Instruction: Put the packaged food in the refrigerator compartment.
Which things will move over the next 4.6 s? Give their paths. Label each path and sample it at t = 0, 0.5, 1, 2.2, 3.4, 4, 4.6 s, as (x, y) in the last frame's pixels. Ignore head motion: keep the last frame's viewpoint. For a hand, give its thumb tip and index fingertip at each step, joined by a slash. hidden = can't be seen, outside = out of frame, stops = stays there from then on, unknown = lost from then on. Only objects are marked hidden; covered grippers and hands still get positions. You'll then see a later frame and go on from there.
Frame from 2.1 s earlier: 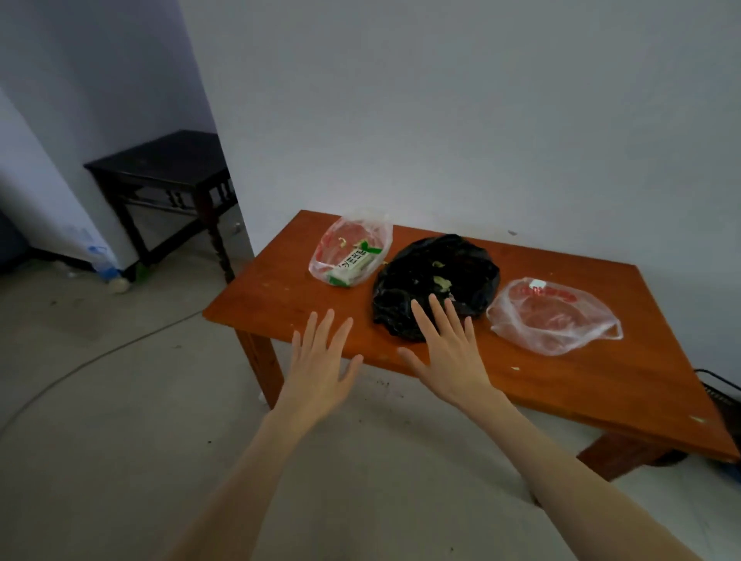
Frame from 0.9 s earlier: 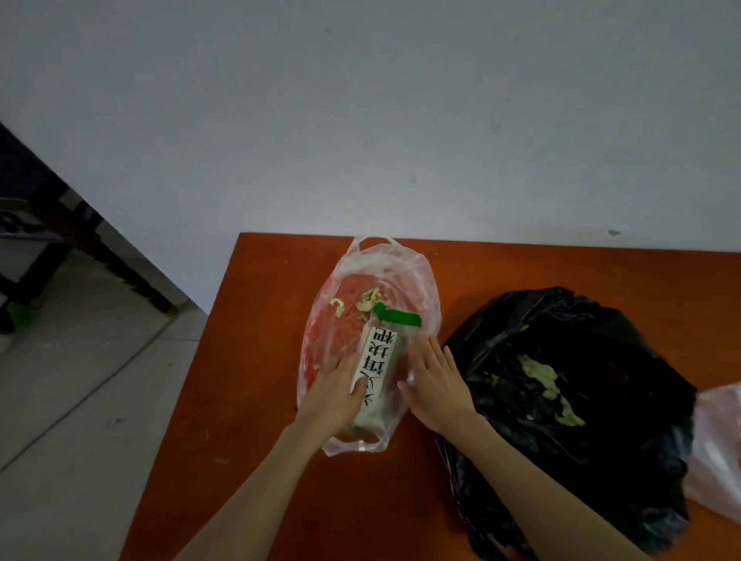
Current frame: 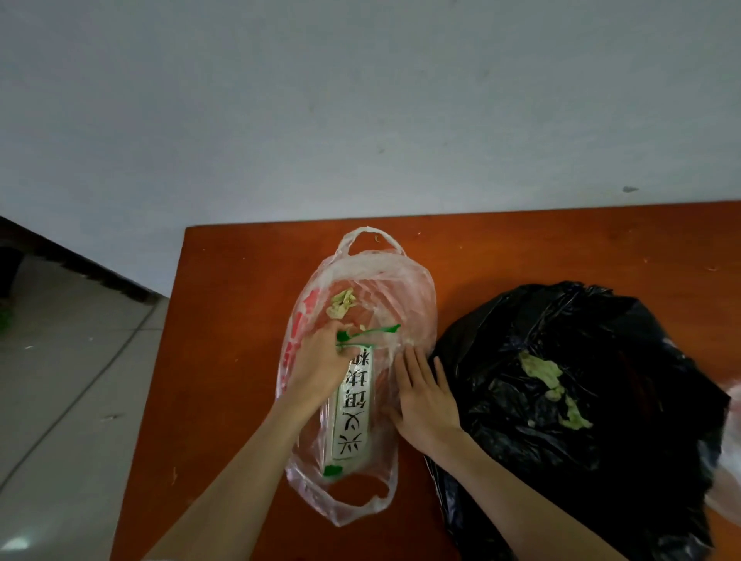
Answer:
green and white food packet: (353, 399) (326, 387) outside hidden hidden hidden hidden
left hand: (355, 346)/(351, 329) (313, 366)/(304, 331) outside unknown
right hand: (383, 396)/(398, 341) (383, 402)/(398, 349) outside unknown

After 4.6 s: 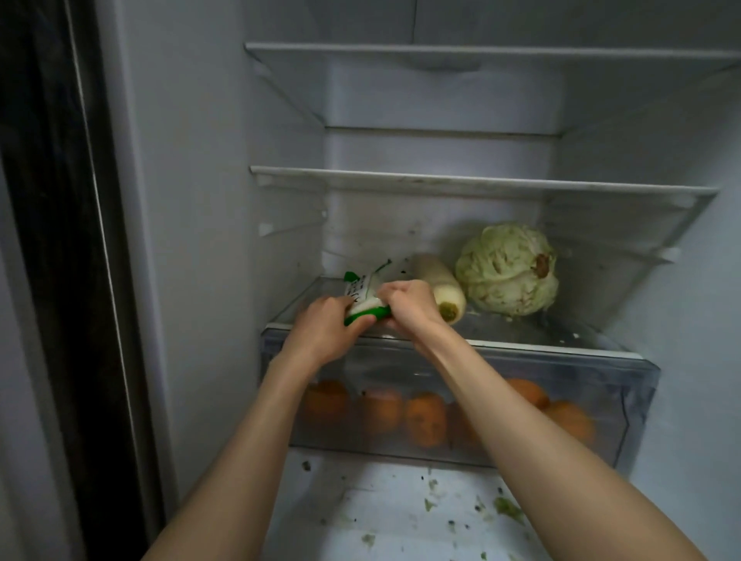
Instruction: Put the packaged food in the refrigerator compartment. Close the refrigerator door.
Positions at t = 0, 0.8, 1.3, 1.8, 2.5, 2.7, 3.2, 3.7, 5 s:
refrigerator door with torn white paper: outside outside outside outside outside outside outside (224, 251) (343, 217)
left hand: (371, 317)/(356, 314) (372, 317)/(367, 291) (395, 477)/(375, 394) unknown
right hand: (382, 295)/(370, 294) (404, 289)/(404, 283) (436, 469)/(455, 377) outside unknown

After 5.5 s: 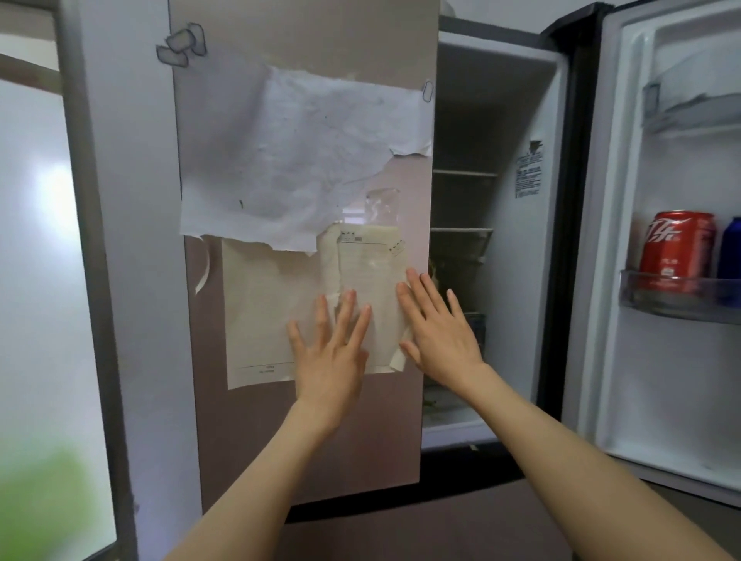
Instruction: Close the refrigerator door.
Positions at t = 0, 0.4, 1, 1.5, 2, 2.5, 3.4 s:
refrigerator door with torn white paper: (307, 249) (288, 249) stops
refrigerator door with blue sticker: (662, 249) (662, 249) (662, 249) (662, 249) (671, 257) (549, 256) (521, 243)
left hand: (366, 344)/(366, 298) (407, 350)/(418, 320) (726, 325)/(733, 262) (716, 326)/(732, 267) (562, 319)/(554, 264) (516, 362)/(518, 306) (346, 317)/(335, 271)
right hand: (396, 335)/(401, 277) (479, 361)/(481, 311) outside outside outside (566, 339)/(557, 285) (443, 305)/(444, 263)

